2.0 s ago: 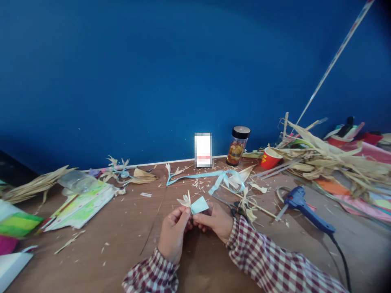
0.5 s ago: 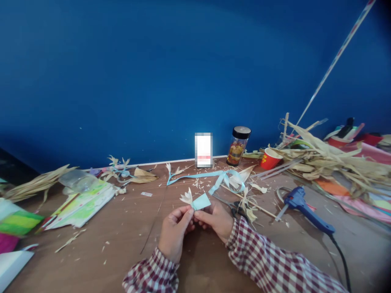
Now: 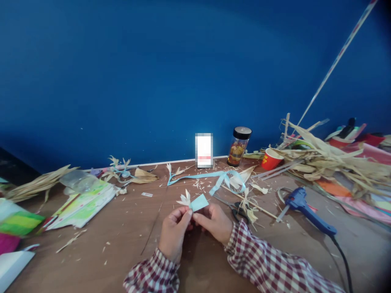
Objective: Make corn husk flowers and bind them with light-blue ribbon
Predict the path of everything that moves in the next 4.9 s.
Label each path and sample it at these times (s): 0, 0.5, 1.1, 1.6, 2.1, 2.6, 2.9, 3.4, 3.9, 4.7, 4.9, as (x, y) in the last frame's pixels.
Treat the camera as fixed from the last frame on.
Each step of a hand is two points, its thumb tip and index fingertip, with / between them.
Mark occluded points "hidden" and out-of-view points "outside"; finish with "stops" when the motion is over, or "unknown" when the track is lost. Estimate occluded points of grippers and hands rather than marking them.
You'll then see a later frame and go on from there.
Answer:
left hand: (194, 210)/(194, 212) (194, 211)/(193, 209) (194, 211)/(194, 211) (192, 210)/(192, 212) (193, 210)/(192, 209) (192, 209)/(183, 204) (192, 208)/(182, 203) (191, 209)/(180, 202) (191, 210)/(180, 203) (193, 210)/(184, 206) (192, 211)/(183, 206)
right hand: (193, 214)/(193, 218) (197, 207)/(197, 213) (196, 209)/(197, 217) (195, 212)/(194, 211) (197, 208)/(197, 211) (196, 210)/(198, 216) (195, 212)/(195, 214) (195, 212)/(196, 214) (195, 213)/(191, 214) (195, 211)/(197, 211) (194, 212)/(196, 210)

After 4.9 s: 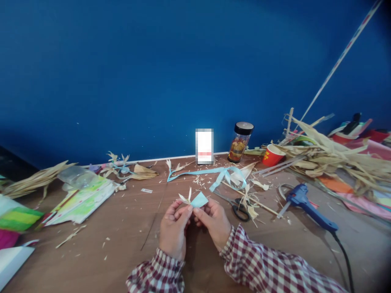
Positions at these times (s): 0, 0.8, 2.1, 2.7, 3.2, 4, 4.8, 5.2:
small corn husk flower: (188, 201) (188, 199) (188, 199) (194, 202) (196, 203) (196, 205) stops
short light-blue ribbon piece: (199, 201) (199, 201) (197, 203) (203, 206) (206, 209) (206, 210) (204, 213) (200, 214)
right hand: (194, 208)/(196, 207) (195, 207)/(196, 206) (194, 209)/(193, 208) (197, 206)/(197, 210) (198, 207)/(198, 210) (199, 210)/(198, 212) (199, 211)/(198, 213) (199, 214)/(195, 215)

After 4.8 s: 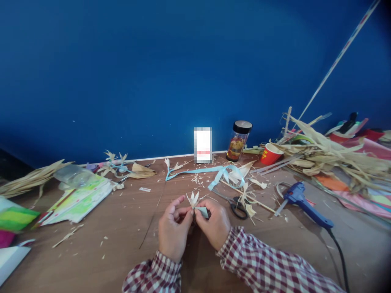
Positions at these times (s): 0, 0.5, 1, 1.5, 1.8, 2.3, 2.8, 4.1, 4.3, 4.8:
short light-blue ribbon piece: (202, 212) (198, 213) (198, 209) (200, 204) stops
left hand: (193, 209)/(183, 197) (192, 209)/(184, 198) (190, 207)/(185, 198) (191, 206)/(186, 197) (191, 207)/(186, 198) (189, 205)/(186, 198) (193, 209)/(192, 207) (190, 205)/(190, 204) (192, 205)/(193, 203) (194, 208)/(193, 208)

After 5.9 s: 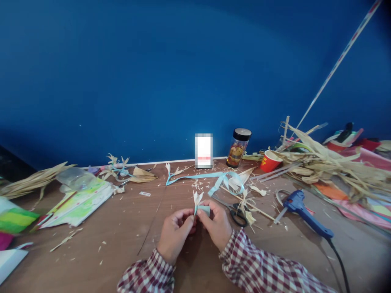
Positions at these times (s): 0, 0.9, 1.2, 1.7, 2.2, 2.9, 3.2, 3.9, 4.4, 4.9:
right hand: (199, 210)/(198, 210) (197, 213)/(196, 215) (197, 211)/(197, 212) (198, 210)/(198, 209) (199, 212)/(198, 213) (197, 215)/(196, 220) stops

